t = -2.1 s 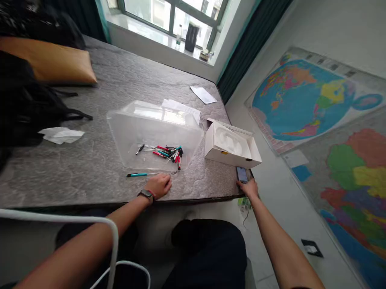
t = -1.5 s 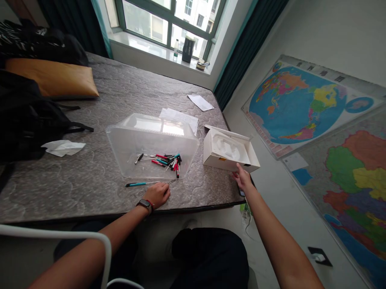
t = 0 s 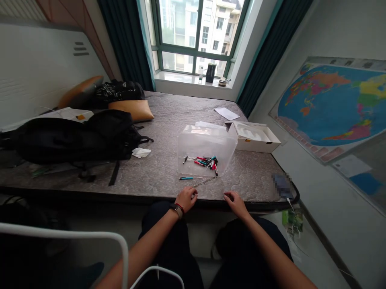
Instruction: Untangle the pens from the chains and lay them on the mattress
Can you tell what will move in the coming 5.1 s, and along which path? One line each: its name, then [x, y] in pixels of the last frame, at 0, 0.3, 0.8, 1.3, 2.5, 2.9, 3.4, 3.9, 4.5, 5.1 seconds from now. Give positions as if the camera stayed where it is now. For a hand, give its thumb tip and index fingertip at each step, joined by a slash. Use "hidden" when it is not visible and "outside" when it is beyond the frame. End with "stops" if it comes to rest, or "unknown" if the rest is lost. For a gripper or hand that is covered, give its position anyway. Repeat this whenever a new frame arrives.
teal pen: [187, 178] [187, 178] [187, 178] [187, 177] [193, 174] [196, 178] [199, 177] [197, 174] hidden hidden
left hand: [196, 194]/[197, 195] [177, 191]/[179, 188] [177, 190]/[178, 190] [188, 178]/[190, 174] [198, 172]/[197, 170] [202, 173]/[200, 172] [205, 170]/[204, 170] [203, 168]/[201, 170] [199, 170]/[199, 170] [206, 178]/[206, 178]
right hand: [224, 196]/[223, 194] [214, 191]/[213, 190] [193, 165]/[190, 162] [211, 182]/[208, 180] [196, 165]/[195, 164] [200, 165]/[198, 166] [203, 164]/[202, 167] [201, 165]/[200, 168] [199, 172]/[201, 181] [187, 192]/[185, 184]

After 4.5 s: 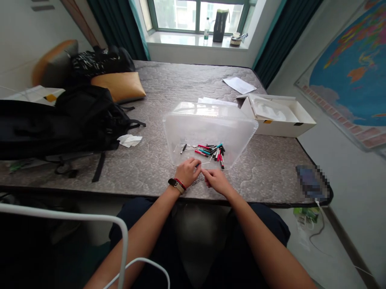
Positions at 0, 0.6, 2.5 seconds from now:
left hand: [201, 166]/[202, 165] [210, 176]/[211, 176] [206, 181]/[208, 179]
right hand: [201, 170]/[203, 181] [183, 199]/[181, 188] [185, 190]/[184, 181]

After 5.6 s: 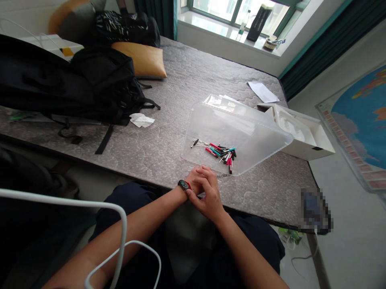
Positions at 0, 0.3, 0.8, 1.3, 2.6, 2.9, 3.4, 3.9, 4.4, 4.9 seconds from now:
teal pen: hidden hidden [199, 166] [205, 176] [190, 160] [191, 158] hidden hidden hidden hidden
left hand: [213, 181]/[214, 177] [211, 177]/[210, 179] [205, 164]/[205, 164] [212, 176]/[211, 176] [196, 157]/[199, 160] [197, 156]/[200, 160] [203, 161]/[206, 165] [207, 165]/[209, 170] [207, 166]/[208, 172] [207, 164]/[208, 164]
right hand: [190, 190]/[193, 182] [196, 186]/[197, 184] [204, 178]/[204, 183] [212, 169]/[208, 169] [204, 142]/[203, 142] unknown

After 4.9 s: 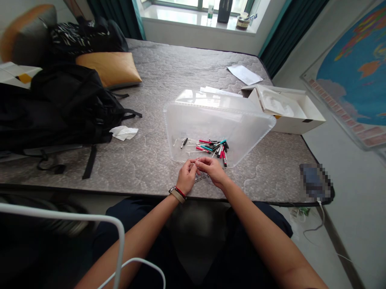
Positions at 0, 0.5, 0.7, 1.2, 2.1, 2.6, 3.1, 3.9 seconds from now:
teal pen: hidden hidden [191, 163] [188, 172] stops
left hand: [198, 164]/[199, 163] [195, 160]/[198, 161] [196, 160]/[198, 159] [211, 177]/[212, 175] [213, 179]/[213, 178] [211, 183]/[210, 180] [210, 189]/[211, 181] [213, 186]/[213, 186]
right hand: [197, 163]/[197, 164] [196, 164]/[195, 165] [197, 165]/[199, 168] [184, 204]/[178, 195] [185, 201]/[181, 191] [184, 204]/[181, 190] stops

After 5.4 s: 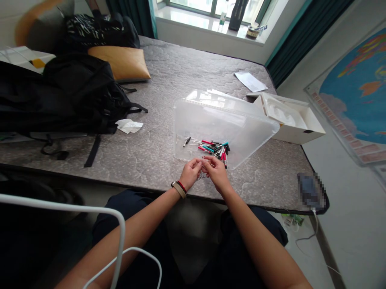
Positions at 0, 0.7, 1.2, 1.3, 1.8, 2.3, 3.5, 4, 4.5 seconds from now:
teal pen: [201, 164] hidden hidden hidden hidden hidden [188, 160] [196, 162] [196, 164]
black pen: [188, 140] [188, 140] [188, 140] [185, 141] [187, 141] [192, 142] [200, 157] [206, 159] [207, 162]
left hand: [204, 162]/[205, 164] [198, 167]/[197, 166] [197, 163]/[200, 165] [195, 161]/[197, 163] [193, 160]/[197, 162] [193, 158]/[197, 162] [201, 161]/[197, 157] [205, 161]/[203, 160] [206, 165]/[204, 163]
right hand: [204, 160]/[203, 160] [206, 147]/[206, 146] [191, 140]/[189, 138] [187, 140]/[185, 140] [187, 141]/[186, 141] [192, 144]/[191, 143] [203, 154]/[203, 152] [214, 158]/[213, 155] [214, 162]/[213, 160]

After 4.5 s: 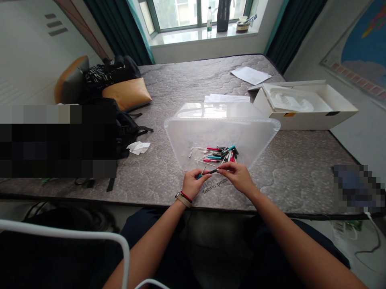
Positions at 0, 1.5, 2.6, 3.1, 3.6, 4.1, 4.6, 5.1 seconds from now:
teal pen: [199, 176] [196, 175] [197, 176] [199, 179] [196, 177] [198, 184] [197, 181] hidden
left hand: [211, 175]/[210, 173] [208, 174]/[207, 173] [208, 176]/[206, 177] [208, 174]/[208, 176] [207, 174]/[205, 172] [207, 173]/[205, 177] [206, 171]/[205, 173] [211, 176]/[215, 179]
right hand: [219, 171]/[218, 169] [214, 170]/[217, 177] [213, 168]/[219, 178] [214, 168]/[214, 171] [211, 166]/[213, 172] [212, 169]/[216, 178] [210, 170]/[210, 172] [220, 159]/[218, 164]

